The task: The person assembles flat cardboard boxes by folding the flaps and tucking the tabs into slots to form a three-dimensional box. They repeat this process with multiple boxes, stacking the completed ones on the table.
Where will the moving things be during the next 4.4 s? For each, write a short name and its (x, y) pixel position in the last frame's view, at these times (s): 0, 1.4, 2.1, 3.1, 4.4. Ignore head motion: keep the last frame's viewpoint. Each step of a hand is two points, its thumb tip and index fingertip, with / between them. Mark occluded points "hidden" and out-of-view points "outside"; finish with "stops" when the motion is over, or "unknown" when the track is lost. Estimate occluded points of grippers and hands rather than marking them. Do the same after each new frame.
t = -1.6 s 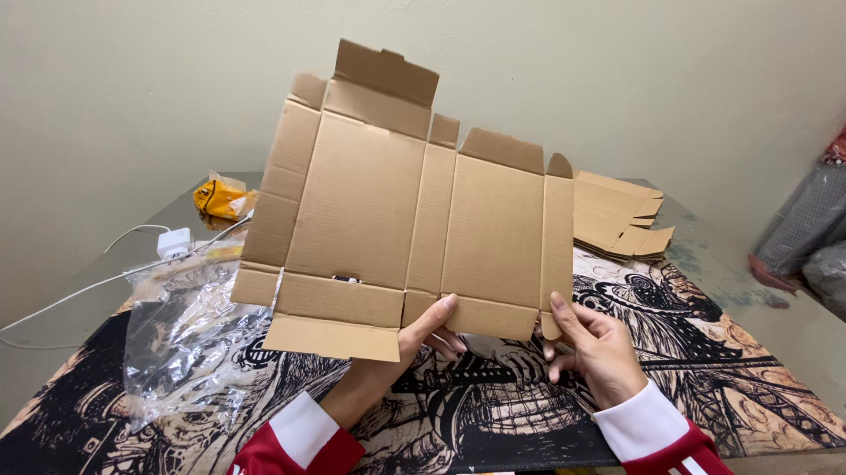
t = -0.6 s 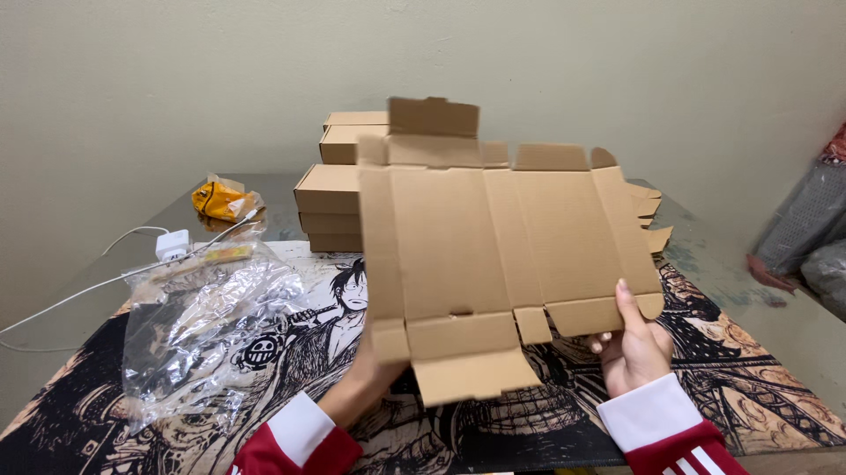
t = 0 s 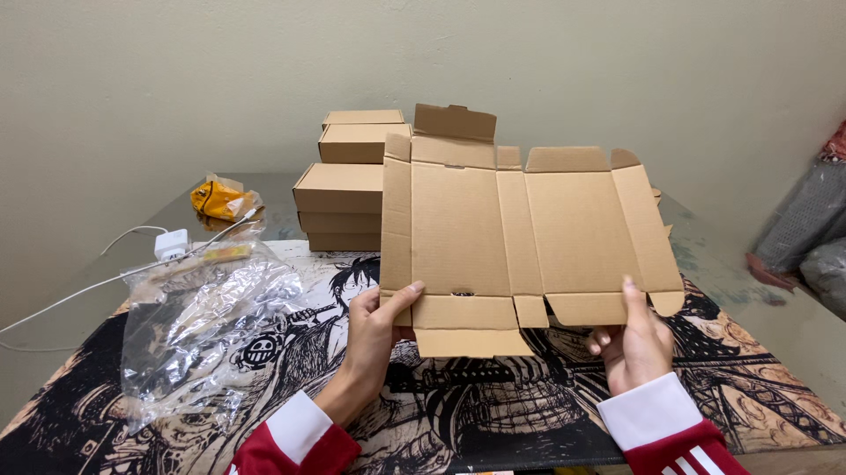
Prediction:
brown cardboard mailer box: (516, 234) (541, 229) (537, 236) (556, 238) (510, 212)
left hand: (419, 287)/(422, 295) (436, 294)/(441, 296) (458, 312)/(455, 299) (470, 333)/(459, 296) (479, 352)/(464, 302)
right hand: (623, 278)/(618, 299) (581, 284)/(586, 300) (573, 288)/(587, 302) (531, 330)/(546, 318) (528, 329)/(522, 339)

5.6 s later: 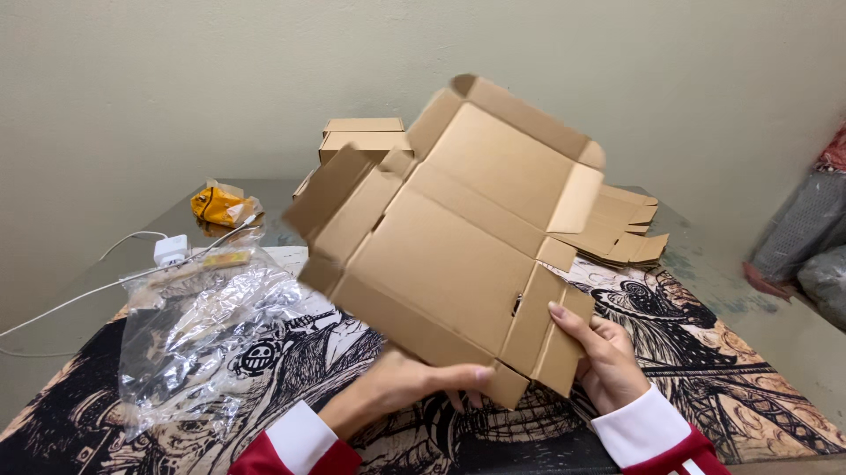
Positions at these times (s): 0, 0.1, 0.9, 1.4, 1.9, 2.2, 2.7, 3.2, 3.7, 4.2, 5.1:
brown cardboard mailer box: (456, 235) (453, 242) (465, 198) (500, 199) (498, 206) (508, 216) (510, 183) (488, 211) (490, 224) (496, 228) (479, 218)
left hand: (488, 373)/(483, 358) (493, 377)/(489, 380) (444, 303)/(438, 293) (441, 299)/(433, 309) (427, 293)/(432, 300) (448, 309)/(448, 314) (449, 313)/(422, 312) (466, 321)/(459, 292) (459, 317)/(448, 291) (467, 325)/(456, 296) (446, 309)/(431, 296)
right hand: (553, 314)/(551, 319) (555, 311)/(553, 315) (541, 321)/(552, 343) (608, 290)/(609, 281) (592, 296)/(600, 307) (561, 307)/(569, 310) (562, 307)/(562, 309) (562, 307)/(564, 300) (563, 306)/(566, 300) (564, 306)/(575, 291) (585, 296)/(553, 294)

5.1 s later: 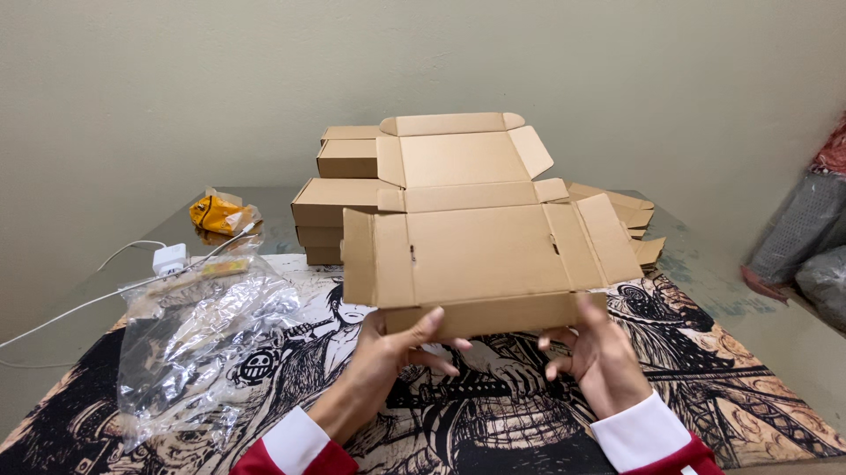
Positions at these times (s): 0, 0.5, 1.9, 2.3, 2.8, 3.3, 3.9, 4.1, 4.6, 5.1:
brown cardboard mailer box: (476, 224) (508, 265) (437, 255) (439, 259) (450, 249) (444, 243) (450, 243) (460, 247) (460, 241) (460, 230)
left hand: (444, 316)/(429, 303) (420, 418)/(486, 315) (433, 310)/(445, 307) (430, 312)/(440, 305) (419, 313)/(435, 309) (426, 302)/(441, 315) (434, 306)/(424, 301) (441, 313)/(436, 306) (440, 314)/(433, 315) (422, 292)/(430, 288)
right hand: (581, 300)/(550, 299) (617, 301)/(595, 301) (579, 309)/(570, 276) (584, 304)/(575, 269) (586, 307)/(584, 266) (567, 310)/(568, 268) (547, 332)/(558, 272) (540, 332)/(562, 276) (530, 340)/(532, 292) (537, 338)/(540, 289)

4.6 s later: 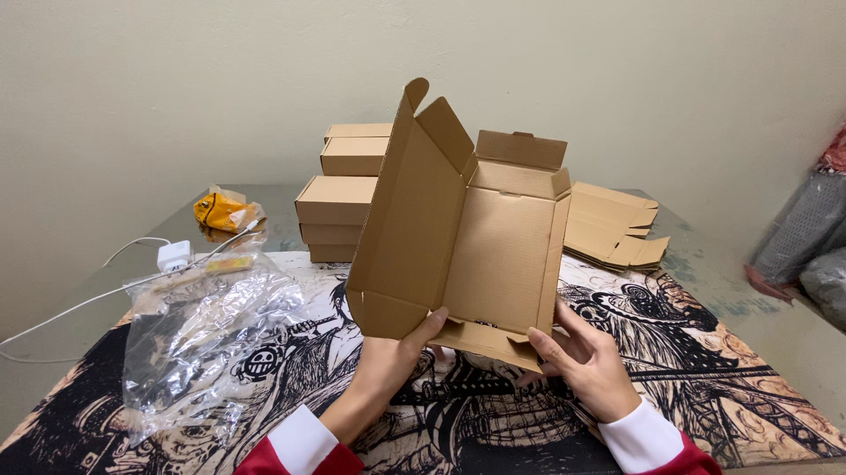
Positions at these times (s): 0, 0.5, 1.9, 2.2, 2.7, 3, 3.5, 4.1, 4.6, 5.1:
brown cardboard mailer box: (463, 237) (463, 227) (530, 123) (551, 88) (519, 168) (503, 193) (469, 172) (472, 184) (506, 187) (521, 194)
left hand: (443, 311)/(436, 312) (425, 289)/(433, 284) (491, 192)/(468, 170) (508, 143)/(488, 133) (487, 238)/(470, 228) (479, 260)/(459, 242) (455, 251)/(442, 245) (453, 262)/(446, 256) (456, 246)/(452, 236) (457, 237)/(447, 217)
right hand: (533, 337)/(535, 290) (539, 335)/(543, 286) (445, 322)/(453, 320) unknown

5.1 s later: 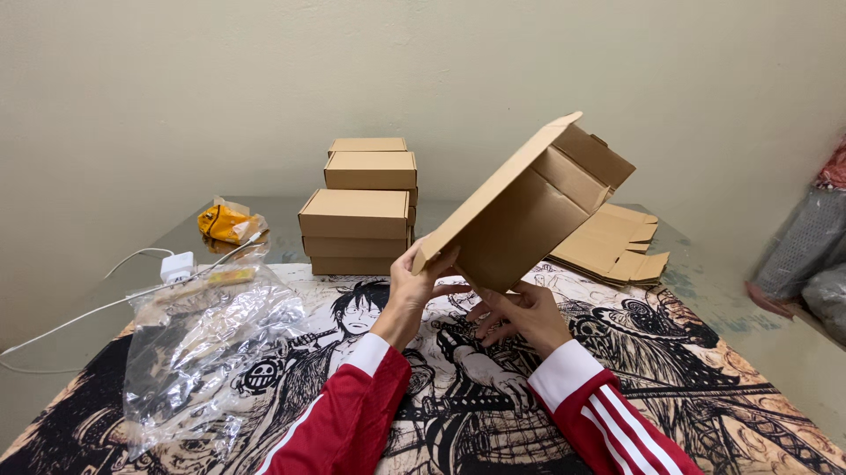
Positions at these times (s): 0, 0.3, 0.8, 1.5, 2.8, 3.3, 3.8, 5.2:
brown cardboard mailer box: (522, 208) (522, 209) (519, 239) (502, 239) (529, 225) (516, 214) (505, 217) (524, 211)
left hand: (460, 250)/(449, 231) (459, 253)/(448, 231) (436, 245)/(432, 234) (427, 260)/(424, 259) (484, 259)/(455, 244) (477, 276)/(467, 273) (504, 283)/(497, 277) (516, 296)/(502, 287)
right hand: (478, 292)/(478, 287) (477, 290)/(480, 287) (513, 311)/(514, 298) (558, 284)/(537, 279) (538, 261)/(543, 256) (559, 266)/(524, 236) (536, 264)/(536, 250) (526, 269)/(522, 260)

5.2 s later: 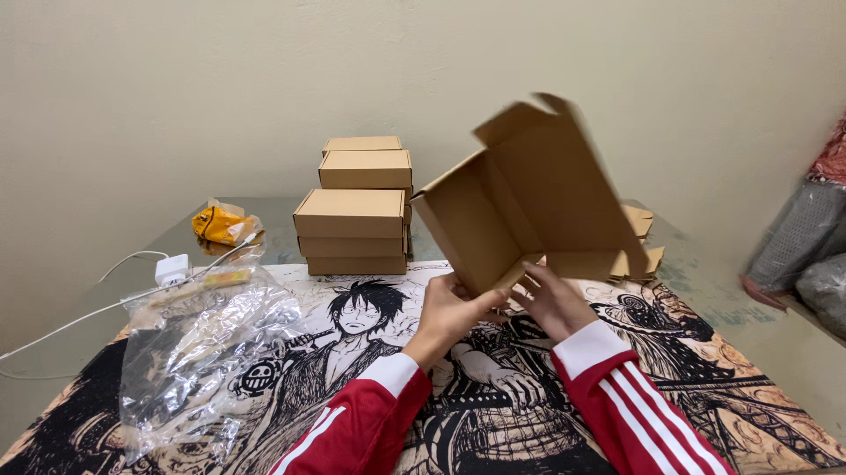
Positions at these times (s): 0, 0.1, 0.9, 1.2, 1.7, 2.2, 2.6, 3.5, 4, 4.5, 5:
brown cardboard mailer box: (518, 208) (502, 214) (503, 234) (508, 240) (516, 257) (496, 281) (494, 280) (469, 276) (349, 196) stops
left hand: (511, 293)/(497, 285) (509, 294)/(495, 286) (461, 264)/(428, 242) (431, 240)/(436, 247) (464, 262)/(450, 265) (462, 260)/(433, 242) (457, 253)/(431, 220) (435, 286)/(377, 243) (209, 119)/(147, 102) (352, 197)/(318, 176) (498, 326)/(479, 298)
right hand: (521, 267)/(517, 258) (523, 266)/(526, 255) (543, 256)/(548, 259) (565, 245)/(553, 247) (597, 257)/(590, 259) (544, 251)/(564, 241) (541, 253)/(553, 237) (521, 269)/(527, 242) (440, 153)/(454, 110) (572, 244)/(576, 234) (605, 305)/(604, 296)

